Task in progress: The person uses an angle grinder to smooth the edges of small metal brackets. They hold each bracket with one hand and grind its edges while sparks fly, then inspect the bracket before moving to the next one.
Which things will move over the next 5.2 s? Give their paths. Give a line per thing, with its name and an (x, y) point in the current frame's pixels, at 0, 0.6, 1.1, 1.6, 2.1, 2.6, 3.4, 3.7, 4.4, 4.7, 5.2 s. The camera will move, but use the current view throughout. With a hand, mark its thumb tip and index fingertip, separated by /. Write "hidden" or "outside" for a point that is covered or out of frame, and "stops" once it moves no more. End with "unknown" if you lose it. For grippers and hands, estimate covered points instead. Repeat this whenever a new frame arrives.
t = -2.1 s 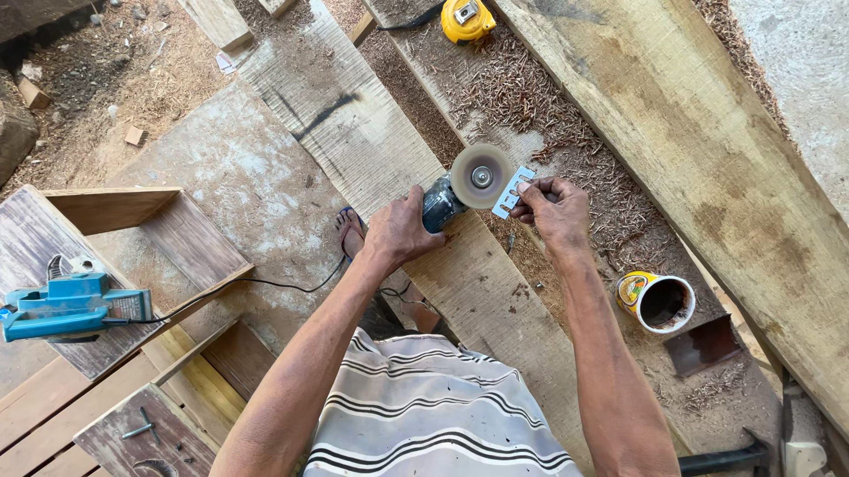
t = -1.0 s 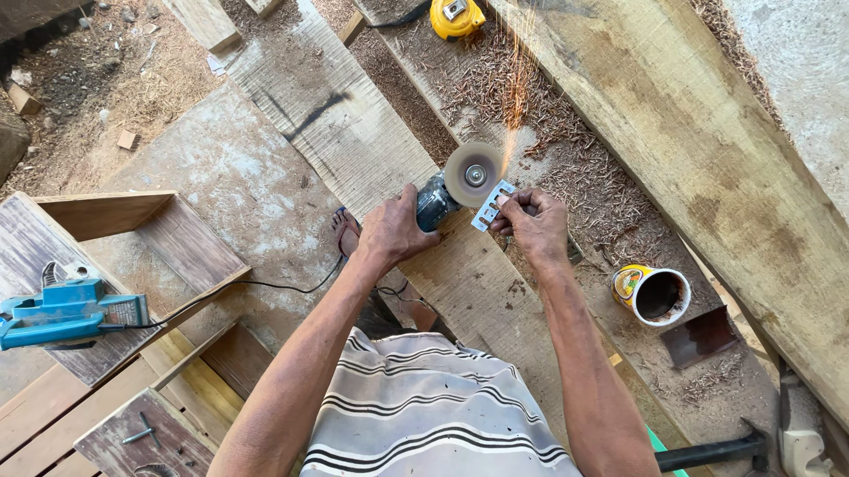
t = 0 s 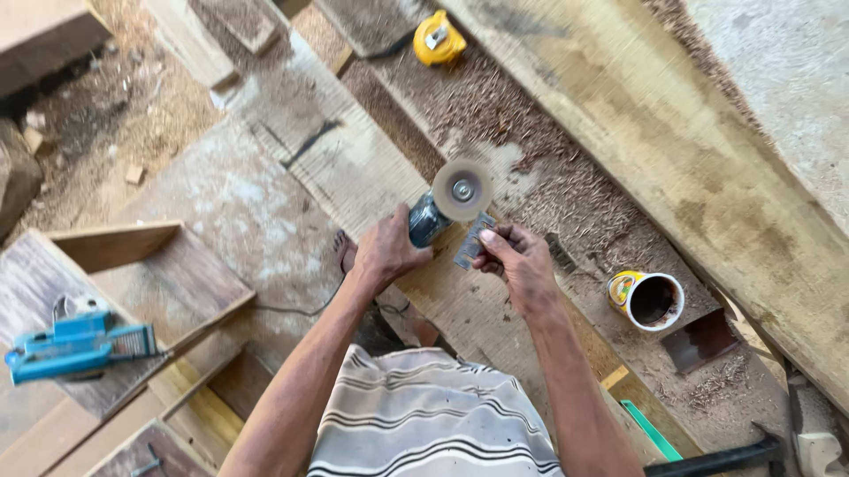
small slotted metal bracket: (474, 241) (736, 151) (815, 142) (676, 179) (655, 301) (727, 285) (497, 193) (495, 197) (483, 216) (479, 220) (470, 231)
left hand: (425, 248)/(403, 223) (431, 244)/(405, 217) (432, 240)/(410, 202) (431, 248)/(408, 218) stops
right hand: (487, 233)/(485, 235) (745, 162)/(731, 162) (813, 158)/(806, 154) (692, 189)/(685, 187) (648, 295)/(659, 293) (720, 284)/(735, 291) (505, 189)/(506, 193) (502, 193)/(503, 196) (493, 211)/(493, 213) (487, 215)/(488, 216) (479, 225)/(480, 227)

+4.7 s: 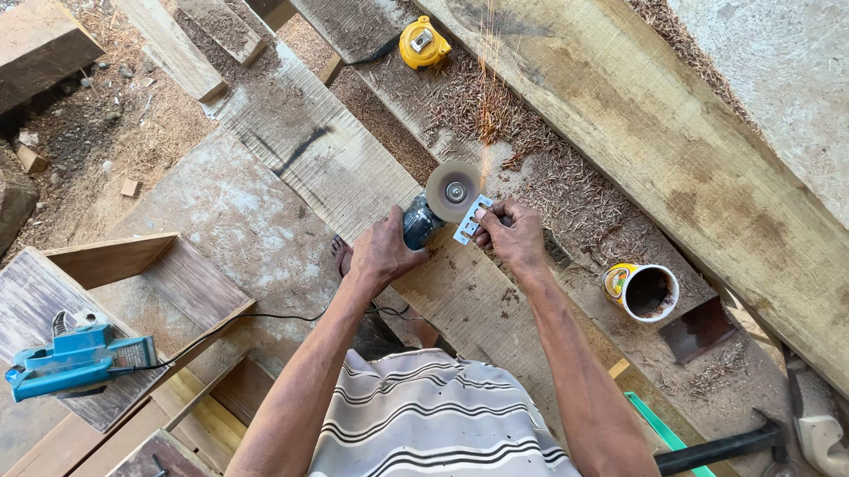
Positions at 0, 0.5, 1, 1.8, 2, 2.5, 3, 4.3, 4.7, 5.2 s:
small slotted metal bracket: (474, 220) (465, 231) (568, 205) (810, 136) (818, 137) (811, 148) (784, 245) (626, 198) (595, 188) (498, 183)
left hand: (422, 252)/(398, 224) (425, 252)/(399, 223) (426, 248)/(401, 222) (443, 243)/(418, 204) (449, 240)/(423, 200) (432, 244)/(404, 214) (427, 247)/(402, 218) stops
right hand: (481, 215)/(482, 216) (473, 224)/(474, 227) (590, 200)/(572, 209) (815, 144)/(797, 155) (823, 143)/(804, 157) (790, 168)/(790, 157) (774, 242)/(764, 232) (630, 190)/(614, 190) (603, 181)/(590, 184) (506, 177)/(507, 182)

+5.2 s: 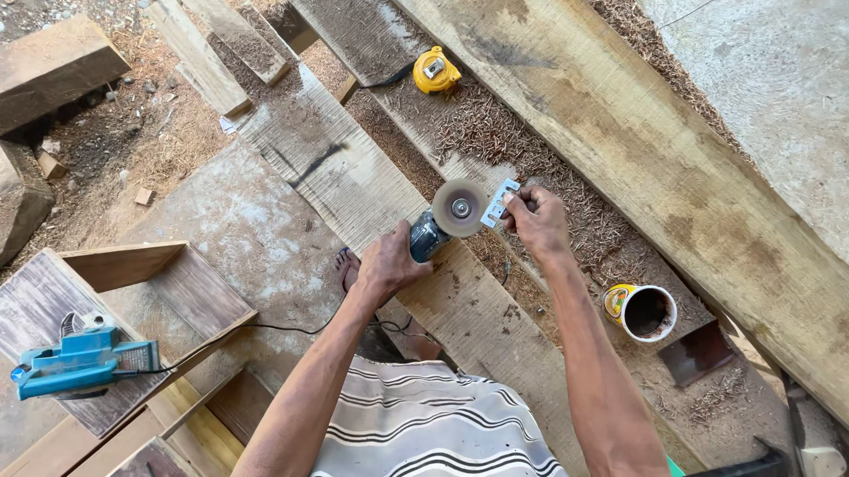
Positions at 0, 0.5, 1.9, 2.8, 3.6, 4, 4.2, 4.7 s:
small slotted metal bracket: (499, 203) (492, 208) (479, 235) (485, 249) outside outside (790, 249) (750, 280)
left hand: (427, 266)/(406, 238) (425, 267)/(406, 239) (426, 267)/(405, 239) (426, 265)/(405, 237) (451, 253)/(426, 217) (445, 254)/(424, 218) (429, 264)/(407, 235) (422, 265)/(402, 242)
right hand: (507, 197)/(507, 201) (497, 200)/(497, 199) (484, 227)/(486, 229) (495, 241)/(492, 247) outside outside (813, 248)/(798, 241) (649, 314)/(641, 318)

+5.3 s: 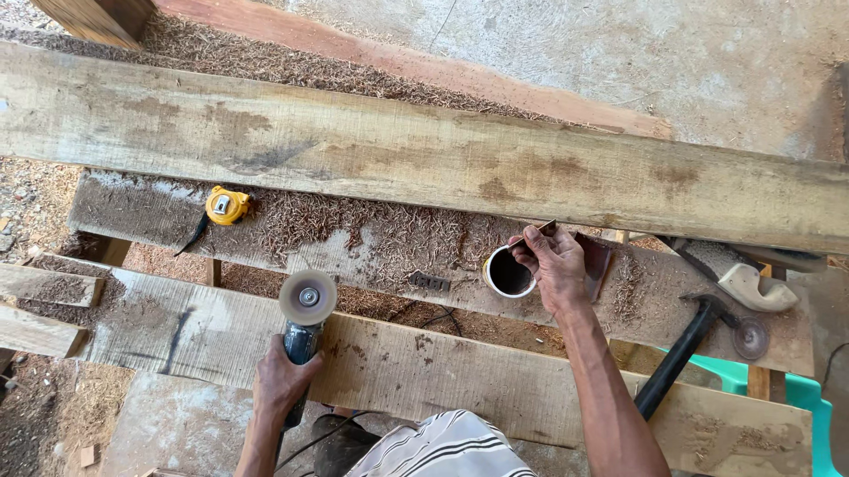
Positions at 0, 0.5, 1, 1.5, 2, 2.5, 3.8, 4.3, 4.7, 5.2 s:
small slotted metal bracket: (532, 235) (529, 231) (496, 168) stops
small slotted metal bracket: (428, 281) (428, 281) (428, 281) (470, 278) (513, 275) (514, 270) (440, 136) (442, 190) (416, 230) (398, 255)
right hand: (530, 234)/(530, 230) (520, 232)/(521, 230) (491, 181)/(491, 166) (436, 288)/(443, 277) (528, 275)/(530, 278) (532, 269)/(531, 266) (432, 143)/(405, 113) (439, 192)/(407, 166) (428, 224)/(432, 217) (408, 249)/(412, 244)

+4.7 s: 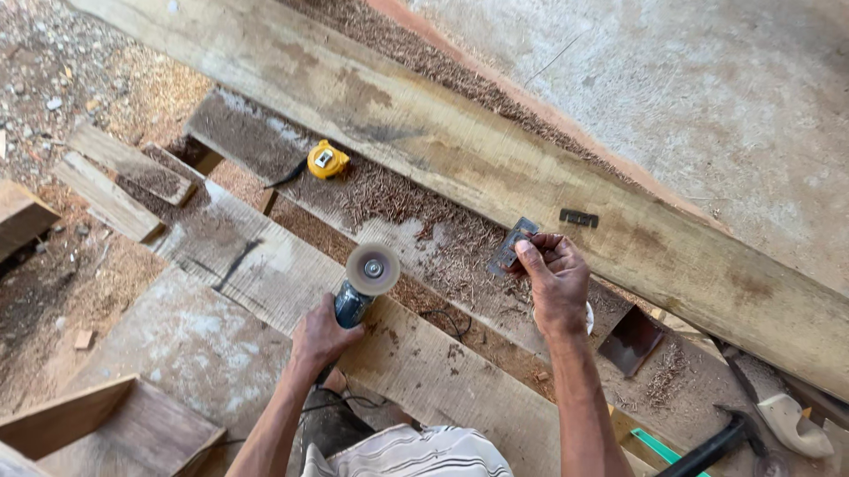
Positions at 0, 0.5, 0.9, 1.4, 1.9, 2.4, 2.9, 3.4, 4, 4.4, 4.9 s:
small slotted metal bracket: (512, 248) (475, 265) (440, 265) (424, 259) (417, 253) (410, 250) (405, 256) (402, 264) (402, 273) (397, 284) (395, 298)
right hand: (524, 246)/(528, 241) (486, 262)/(490, 259) (450, 260)/(455, 259) (435, 252)/(439, 250) (426, 247)/(429, 246) (418, 242)/(420, 241) (413, 249)/(417, 248) (409, 255)/(414, 254) (410, 268)/(416, 267) (405, 277)/(410, 275) (402, 290)/(406, 288)

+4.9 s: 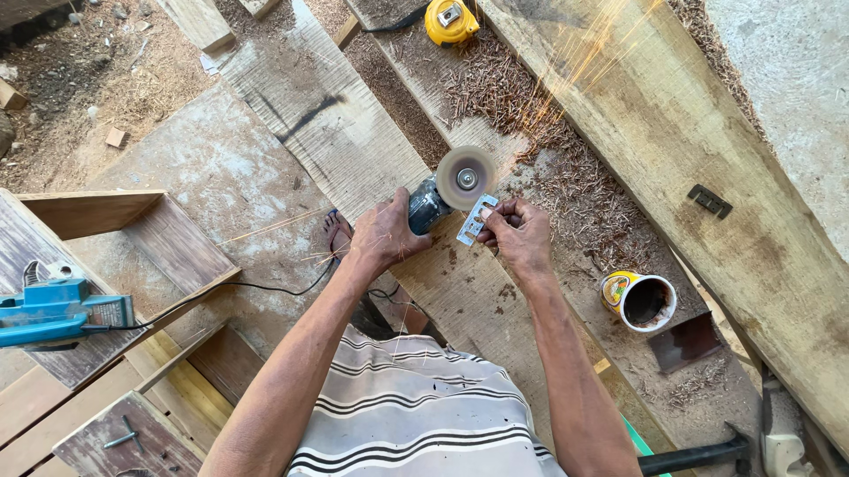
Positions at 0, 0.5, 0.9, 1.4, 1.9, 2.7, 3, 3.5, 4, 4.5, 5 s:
small slotted metal bracket: (476, 220) (503, 212) (515, 176) (510, 177) (500, 190) (488, 205) (483, 213) (477, 219) (467, 233) (674, 160) (805, 128)
right hand: (486, 214)/(490, 212) (516, 207)/(515, 205) (527, 171)/(528, 169) (519, 171)/(521, 170) (509, 182)/(513, 180) (497, 199)/(501, 199) (494, 205)/(499, 206) (488, 214)/(491, 213) (480, 225)/(481, 224) (698, 169)/(673, 165) (808, 143)/(787, 139)

